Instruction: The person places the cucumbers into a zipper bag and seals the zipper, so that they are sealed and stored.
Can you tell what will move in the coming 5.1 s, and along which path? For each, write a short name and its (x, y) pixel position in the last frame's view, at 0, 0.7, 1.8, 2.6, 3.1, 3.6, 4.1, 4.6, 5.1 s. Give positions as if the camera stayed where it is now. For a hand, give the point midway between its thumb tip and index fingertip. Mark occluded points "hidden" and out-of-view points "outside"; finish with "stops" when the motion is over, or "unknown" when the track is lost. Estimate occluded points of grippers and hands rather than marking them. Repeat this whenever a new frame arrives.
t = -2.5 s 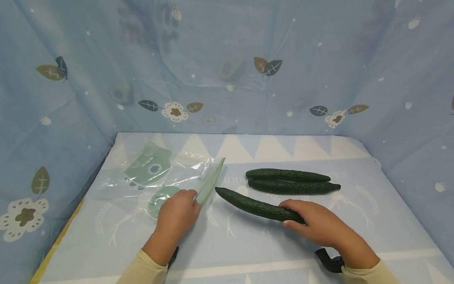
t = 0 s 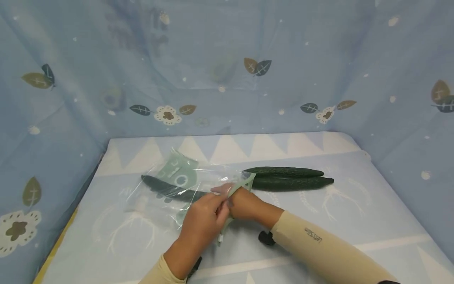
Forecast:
dark green cucumber: (289, 184) (289, 184) (295, 198) (259, 205) (231, 202) (225, 199) (199, 190) (182, 182) (186, 185)
left hand: (223, 201) (218, 199) (217, 198) (218, 199) (208, 193) (217, 193) (226, 200) (226, 203) (225, 200)
right hand: (217, 200) (301, 185) (310, 202) (275, 211) (248, 206) (243, 201) (214, 192) (193, 180) unknown

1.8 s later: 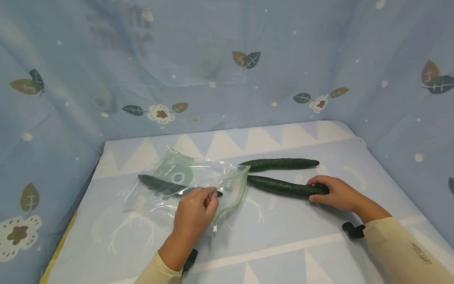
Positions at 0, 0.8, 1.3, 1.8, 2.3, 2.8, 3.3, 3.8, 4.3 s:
dark green cucumber: (288, 189) (250, 198) (222, 196) (216, 193) (191, 186) (174, 180) (176, 181) stops
left hand: (212, 194) (213, 194) (203, 189) (211, 188) (221, 195) (221, 198) (220, 194) (216, 190) (213, 189)
right hand: (306, 193) (270, 203) (244, 199) (239, 195) (210, 188) (189, 177) unknown

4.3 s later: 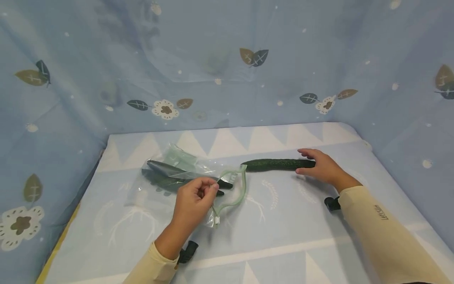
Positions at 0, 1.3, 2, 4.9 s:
dark green cucumber: (279, 164) (282, 192) (242, 191) hidden
left hand: (216, 187) (216, 184) (207, 177) (222, 191)
right hand: (295, 161) (305, 198) (264, 207) unknown

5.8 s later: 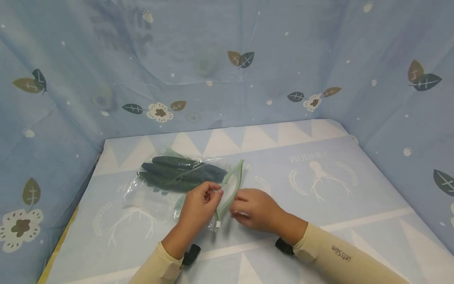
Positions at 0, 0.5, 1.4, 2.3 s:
left hand: (220, 192) (218, 191) (210, 211) (210, 225)
right hand: (228, 211) (211, 221) (214, 205) (239, 171)

